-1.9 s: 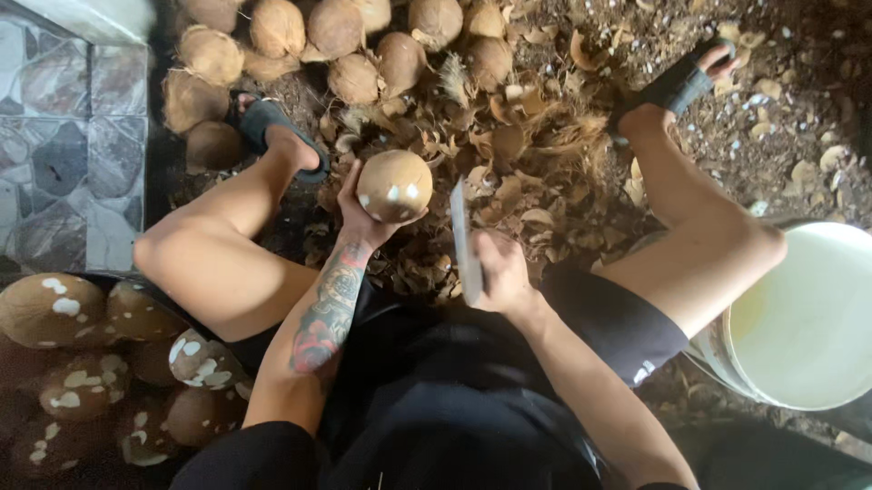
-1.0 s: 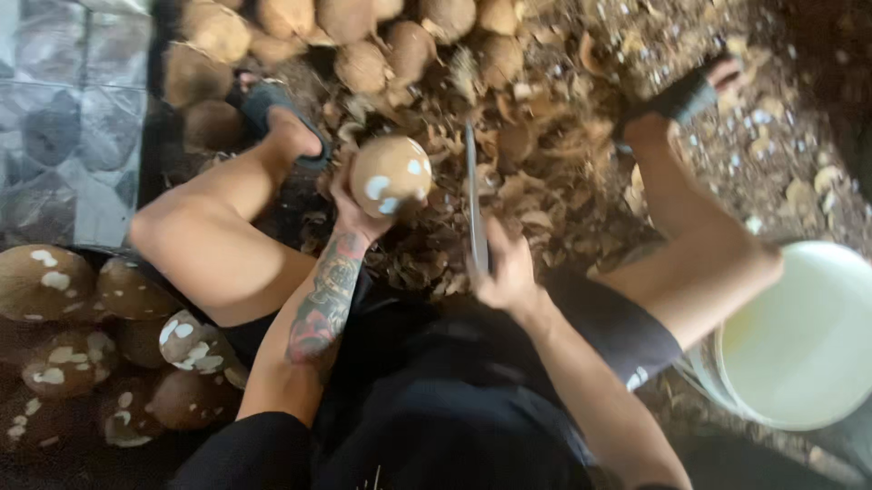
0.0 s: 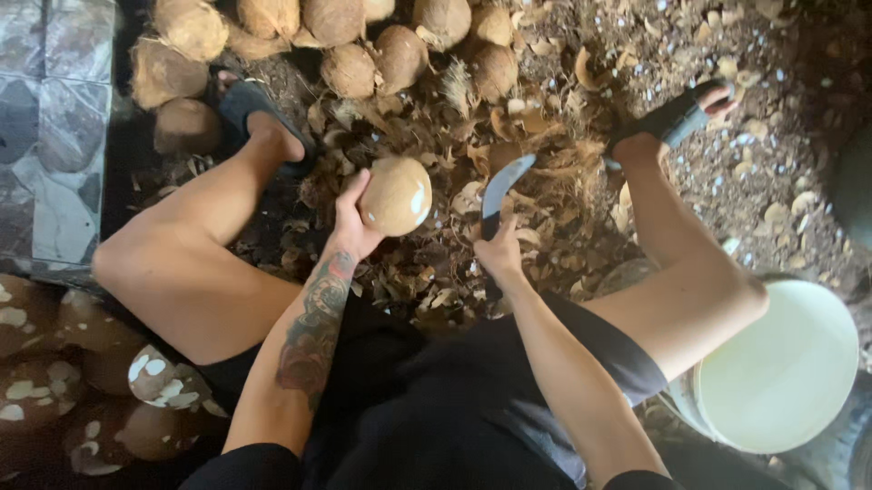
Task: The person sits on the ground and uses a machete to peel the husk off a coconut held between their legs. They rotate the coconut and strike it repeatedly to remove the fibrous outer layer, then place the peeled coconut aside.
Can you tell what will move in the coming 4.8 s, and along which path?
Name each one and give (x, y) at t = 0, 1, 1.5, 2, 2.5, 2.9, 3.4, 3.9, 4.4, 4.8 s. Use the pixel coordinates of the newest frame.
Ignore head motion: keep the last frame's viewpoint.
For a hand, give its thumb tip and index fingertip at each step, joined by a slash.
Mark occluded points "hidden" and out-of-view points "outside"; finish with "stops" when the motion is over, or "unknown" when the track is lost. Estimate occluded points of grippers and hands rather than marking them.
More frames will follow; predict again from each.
smooth peeled coconut with white patches: (395, 196) (302, 138) outside (90, 412) (91, 441) stops
brown fibrous coconut: (493, 71) (493, 71) (493, 71) (493, 71) (493, 71) (493, 71) (488, 77) (478, 80) (425, 218) (433, 248)
left hand: (367, 172)/(389, 174) (292, 160)/(278, 103) outside outside/(59, 406) outside (343, 98)/(347, 88) (348, 112)/(344, 114) (362, 119)/(360, 114) (413, 194)/(427, 177) (444, 234)/(442, 208)
right hand: (484, 253)/(501, 224) (388, 121)/(387, 107) (88, 337)/(64, 311) (132, 373)/(111, 368) (191, 180)/(167, 165) (506, 92)/(502, 80) (465, 103)/(513, 65) (479, 129)/(480, 74) (469, 262)/(489, 205) (468, 250)/(480, 237)

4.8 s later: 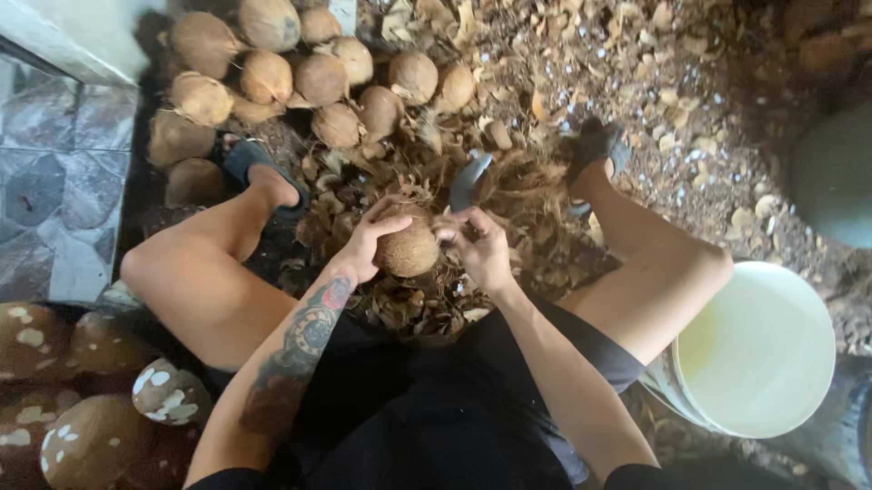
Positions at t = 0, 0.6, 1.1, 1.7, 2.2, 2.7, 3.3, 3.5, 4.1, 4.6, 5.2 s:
tuft of coconut husk fiber: hidden hidden hidden (405, 230) (457, 210) (571, 164) (429, 220) (490, 184) (472, 199) (441, 206) (441, 209)
left hand: (413, 226)/(411, 209) (411, 219)/(413, 207) (409, 224)/(421, 218) (402, 233)/(420, 241) (417, 242)/(430, 226) (396, 238)/(406, 220) (417, 278)/(414, 229) (413, 283)/(417, 230) (418, 280)/(417, 223) (419, 282)/(414, 221) (408, 273)/(411, 218)
right hand: (435, 240)/(445, 228) (449, 201)/(445, 204) (442, 205)/(438, 215) (406, 253)/(415, 244) (455, 210)/(453, 224) (572, 191)/(557, 196) (438, 245)/(431, 227) (467, 216)/(469, 218) (465, 231)/(472, 222) (430, 232)/(435, 228) (438, 237)/(441, 234)

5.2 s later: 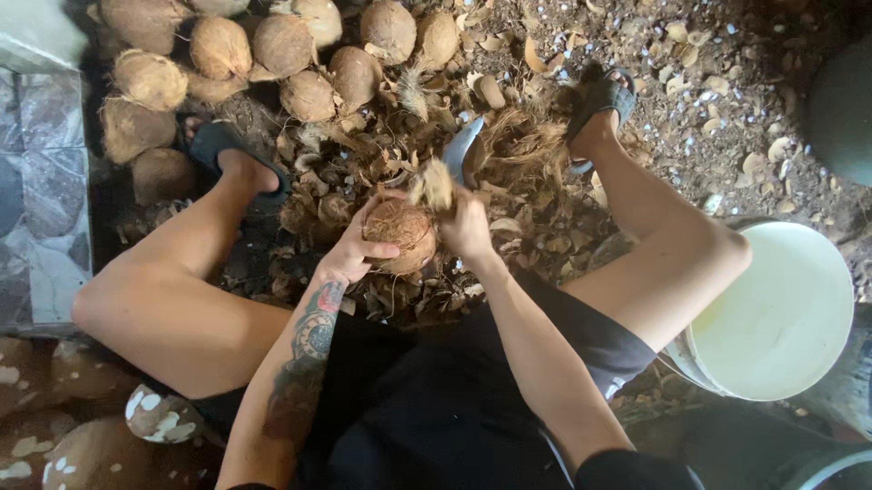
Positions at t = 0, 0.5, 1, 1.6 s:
tuft of coconut husk fiber: (435, 185) (405, 215) (480, 171) (479, 180)
left hand: (404, 264)/(403, 202) (423, 274)/(421, 221) (409, 242)/(401, 201) (388, 219)/(390, 198)
right hand: (434, 217)/(437, 212) (411, 248)/(411, 224) (456, 209)/(465, 206) (466, 212)/(477, 204)

